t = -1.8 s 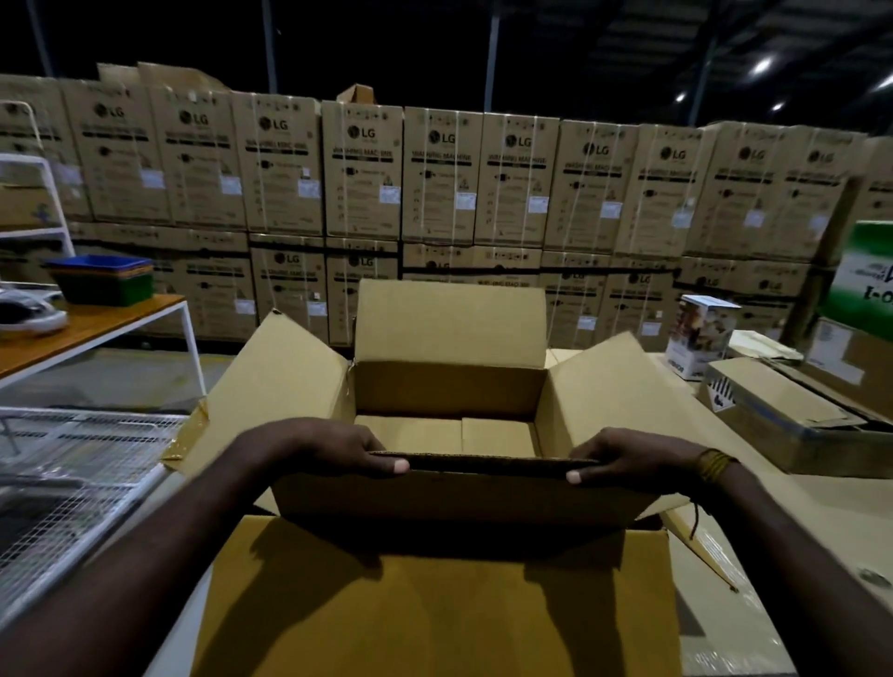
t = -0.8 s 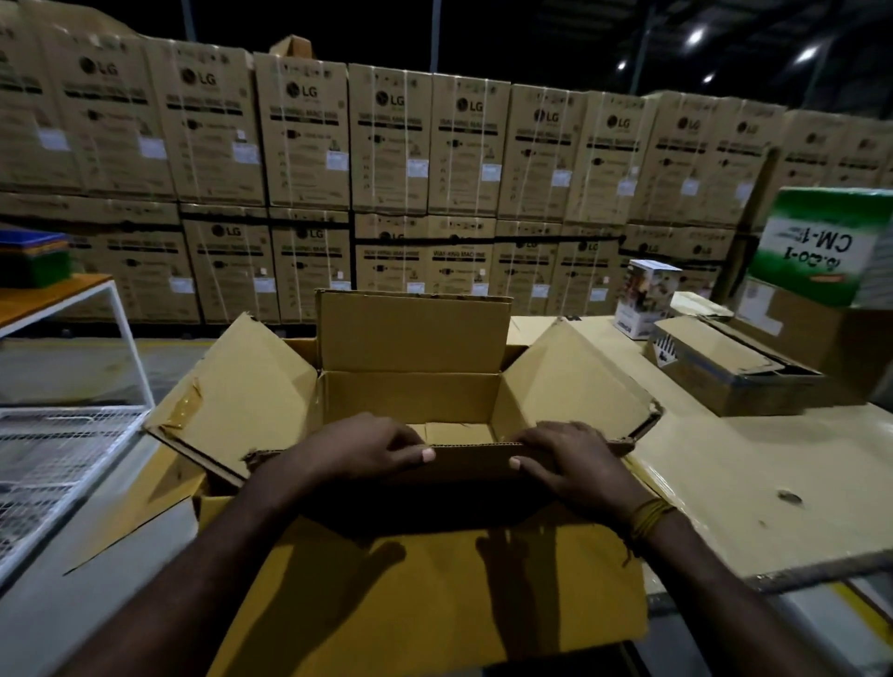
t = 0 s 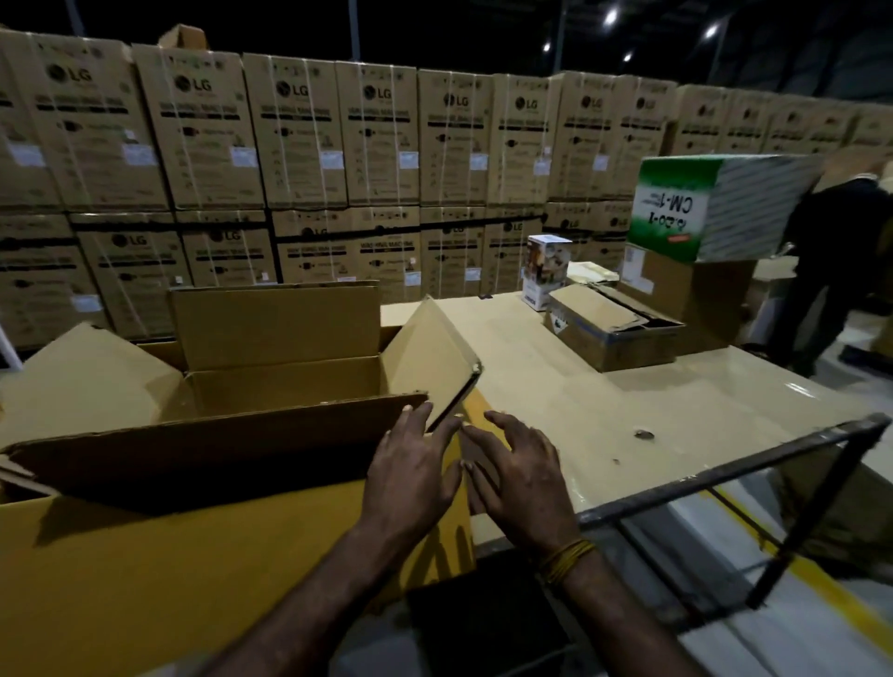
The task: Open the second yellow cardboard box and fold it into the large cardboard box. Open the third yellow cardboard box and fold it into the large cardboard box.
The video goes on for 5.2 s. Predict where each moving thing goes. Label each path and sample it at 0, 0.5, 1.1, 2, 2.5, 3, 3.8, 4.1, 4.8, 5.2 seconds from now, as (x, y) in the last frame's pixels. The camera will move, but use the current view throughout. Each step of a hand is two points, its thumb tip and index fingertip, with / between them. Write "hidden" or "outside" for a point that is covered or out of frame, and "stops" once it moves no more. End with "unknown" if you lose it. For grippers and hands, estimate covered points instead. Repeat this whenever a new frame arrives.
shallow cardboard box with torn flaps: (611, 327) (611, 327) (611, 327) (611, 327) (611, 327) (613, 325) (618, 360) (619, 380) (615, 396) (623, 398)
left hand: (471, 458)/(467, 408) (664, 509)/(656, 452) (692, 452)/(682, 413) (656, 354)/(648, 331) (644, 335)/(640, 313) (636, 341)/(632, 321) (671, 389)/(653, 367) (740, 404)/(717, 375) (659, 407)/(647, 390) (677, 395)/(657, 383)
right hand: (480, 465)/(477, 427) (675, 524)/(672, 470) (711, 471)/(711, 428) (669, 362)/(669, 340) (665, 334)/(664, 313) (656, 337)/(655, 321) (681, 360)/(677, 358) (692, 389)/(691, 368) (701, 415)/(692, 392) (715, 384)/(703, 373)

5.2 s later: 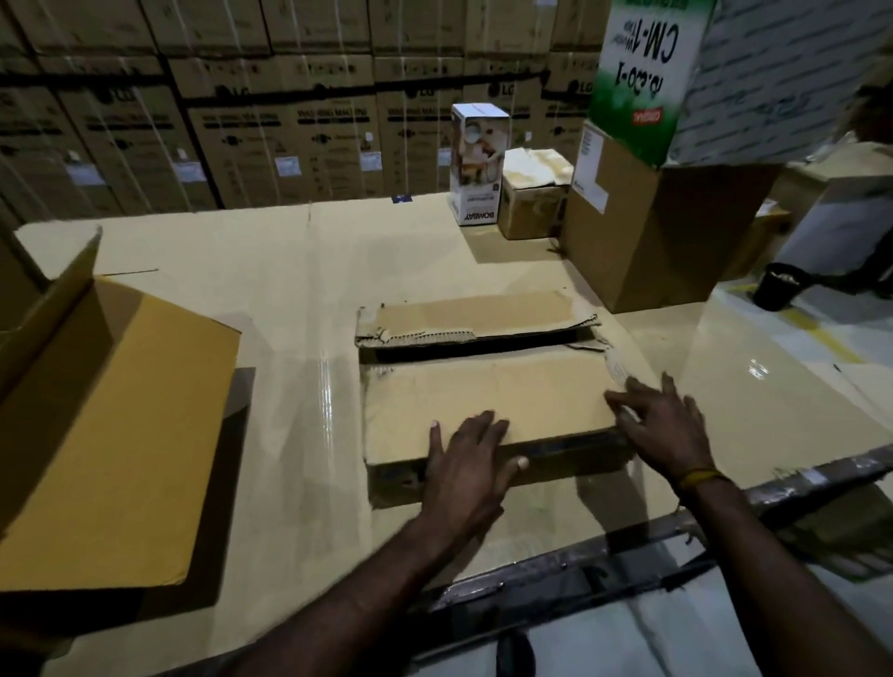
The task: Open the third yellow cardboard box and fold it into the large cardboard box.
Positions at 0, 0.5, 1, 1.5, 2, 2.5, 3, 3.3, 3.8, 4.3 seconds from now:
shallow cardboard box with torn flaps: (488, 398) (493, 397) (485, 373) (474, 383) (480, 367) (492, 358) (495, 386) (496, 397) (494, 389) (495, 384)
left hand: (514, 446)/(500, 410) (489, 366)/(463, 323) (467, 313)/(440, 277) (459, 315)/(436, 294) (489, 357)/(471, 326) (482, 403)/(477, 333) (483, 468)/(500, 428) (506, 579)/(519, 487) (495, 524)/(506, 471) (519, 429)/(532, 397)
right hand: (611, 412)/(600, 387) (513, 366)/(520, 319) (507, 315)/(513, 270) (496, 323)/(499, 286) (501, 385)/(496, 336) (524, 394)/(537, 328) (582, 466)/(566, 442) (577, 559)/(552, 508) (517, 540)/(528, 479) (545, 472)/(553, 421)

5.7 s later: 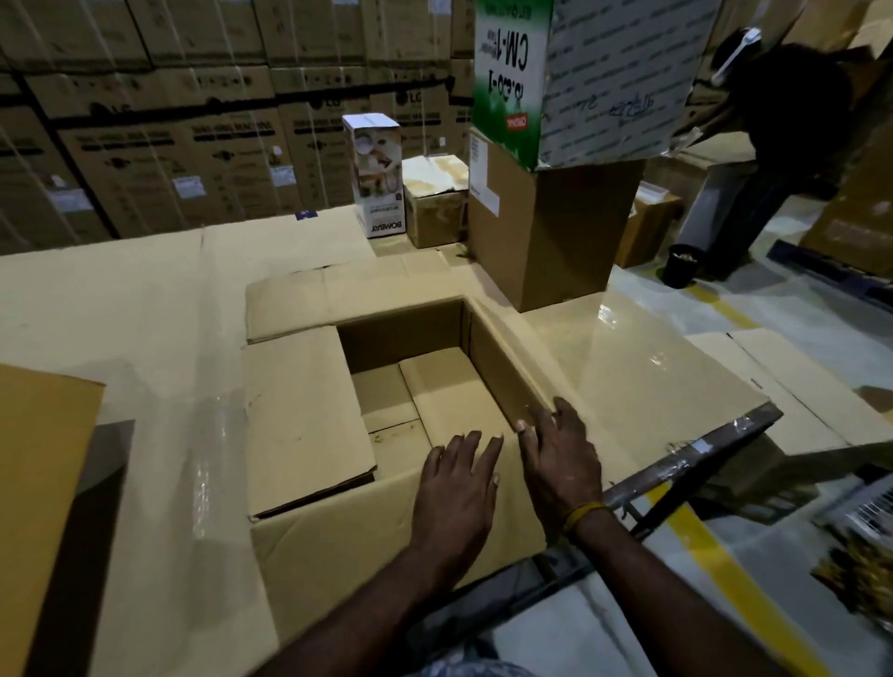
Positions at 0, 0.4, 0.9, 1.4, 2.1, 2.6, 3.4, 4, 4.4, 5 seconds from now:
shallow cardboard box with torn flaps: (398, 405) (398, 415) (394, 422) (377, 434) (389, 426) (405, 431) (410, 486) outside hidden hidden
left hand: (495, 476)/(493, 435) (436, 511)/(428, 464) (390, 526)/(350, 466) (365, 521)/(304, 468) (364, 536)/(314, 479) (367, 539)/(325, 492) (332, 606)/(291, 550) unknown
right hand: (524, 424)/(533, 414) (476, 480)/(481, 431) (408, 528)/(418, 464) (391, 528)/(387, 467) (448, 512)/(463, 440) (490, 499)/(497, 433) (516, 555)/(543, 494) unknown

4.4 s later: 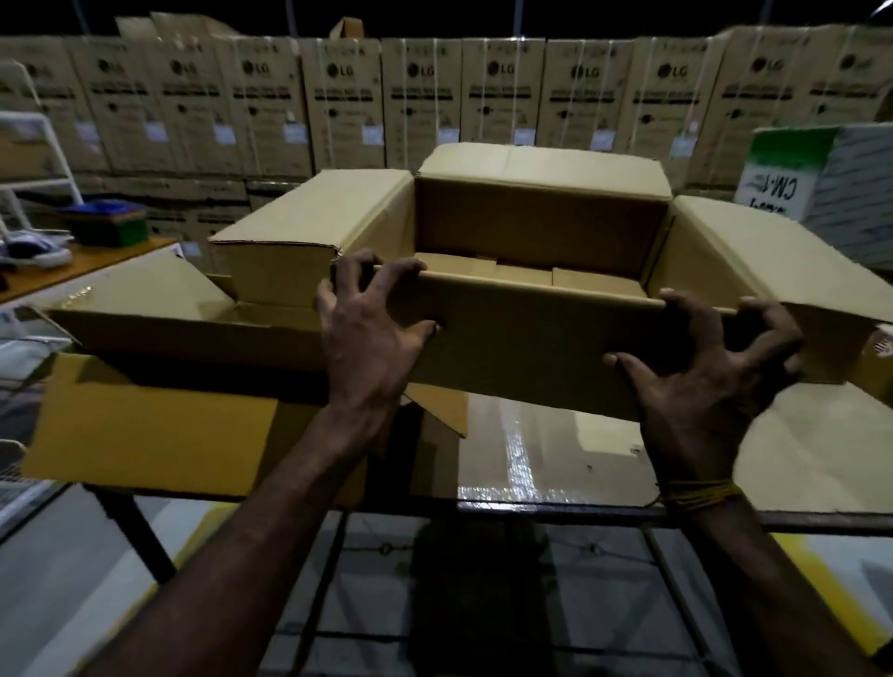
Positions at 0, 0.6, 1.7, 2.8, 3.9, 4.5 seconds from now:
shallow cardboard box with torn flaps: (530, 279) (299, 227) (192, 264) (219, 296) (214, 300) (172, 290)
left hand: (434, 323)/(413, 262) (210, 245)/(179, 186) (141, 253)/(132, 212) (160, 278)/(161, 280) (179, 304)/(173, 314) (127, 296)/(167, 295)
right hand: (618, 353)/(673, 298) (366, 260)/(395, 210) (252, 264)/(276, 224) (277, 289)/(307, 297) (281, 311)/(312, 326) (250, 297)/(269, 297)

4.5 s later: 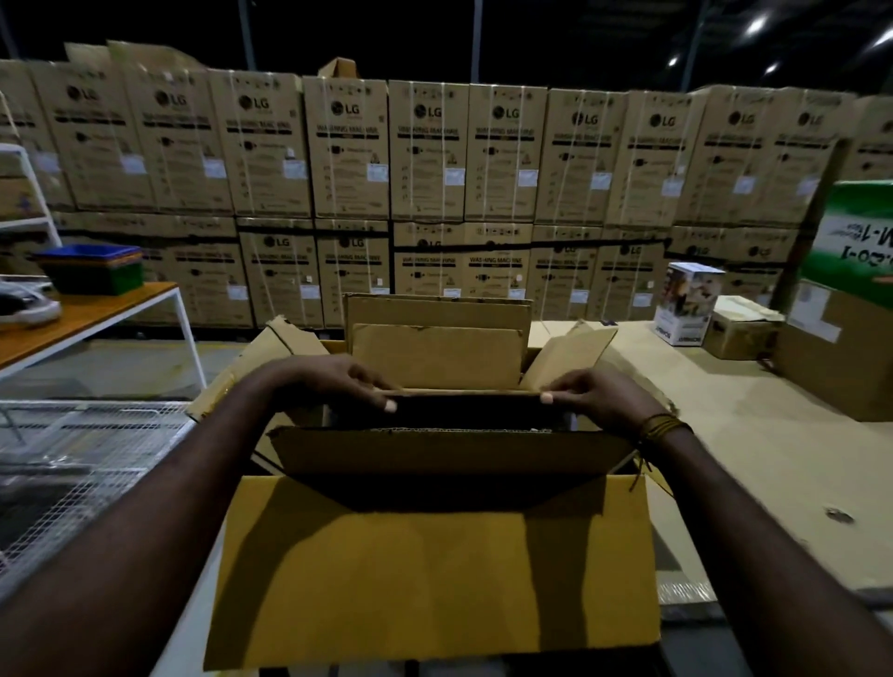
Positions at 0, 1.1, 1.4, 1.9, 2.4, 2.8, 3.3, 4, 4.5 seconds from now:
shallow cardboard box with torn flaps: (444, 391) (438, 411) (441, 430) (441, 440) (437, 426) (444, 402) stops
left hand: (398, 405)/(399, 391) (427, 361)/(431, 320) (428, 360)/(431, 324) (429, 346)/(430, 327) (424, 307)/(432, 287) (440, 341)/(446, 293) (498, 385)/(496, 337) (840, 499)/(840, 439) outside
right hand: (539, 393)/(540, 388) (451, 366)/(449, 317) (450, 365)/(448, 322) (461, 338)/(456, 328) (468, 306)/(457, 287) (454, 350)/(456, 299) (506, 404)/(501, 345) (856, 529)/(878, 456) outside

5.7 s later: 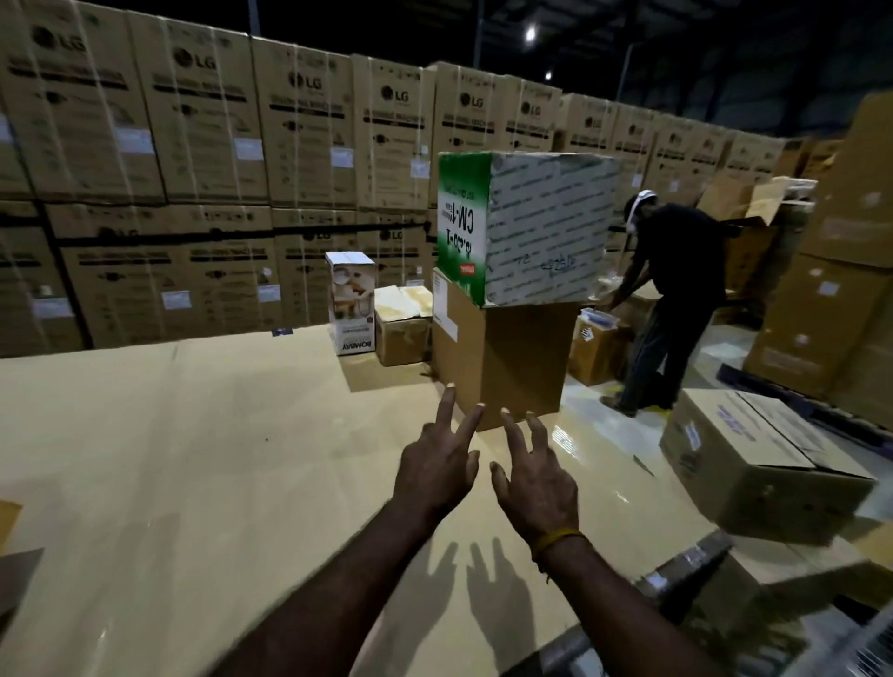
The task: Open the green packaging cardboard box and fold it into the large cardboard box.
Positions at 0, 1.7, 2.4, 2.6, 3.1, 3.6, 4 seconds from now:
green and white CM-1 tape carton: (523, 228) (441, 164) (327, 373) (337, 421) (368, 419) (361, 440) (359, 531)
left hand: (478, 448)/(480, 398) (465, 238)/(467, 225) (287, 290)/(275, 274) (274, 348)/(264, 330) (303, 522)/(297, 470) (300, 399)/(292, 359) (311, 426)/(309, 415)
right hand: (491, 473)/(509, 417) (520, 240)/(527, 215) (360, 281)/(389, 265) (356, 334)/(383, 310) (389, 454)/(430, 403) (371, 356)/(391, 319) (349, 431)/(355, 409)

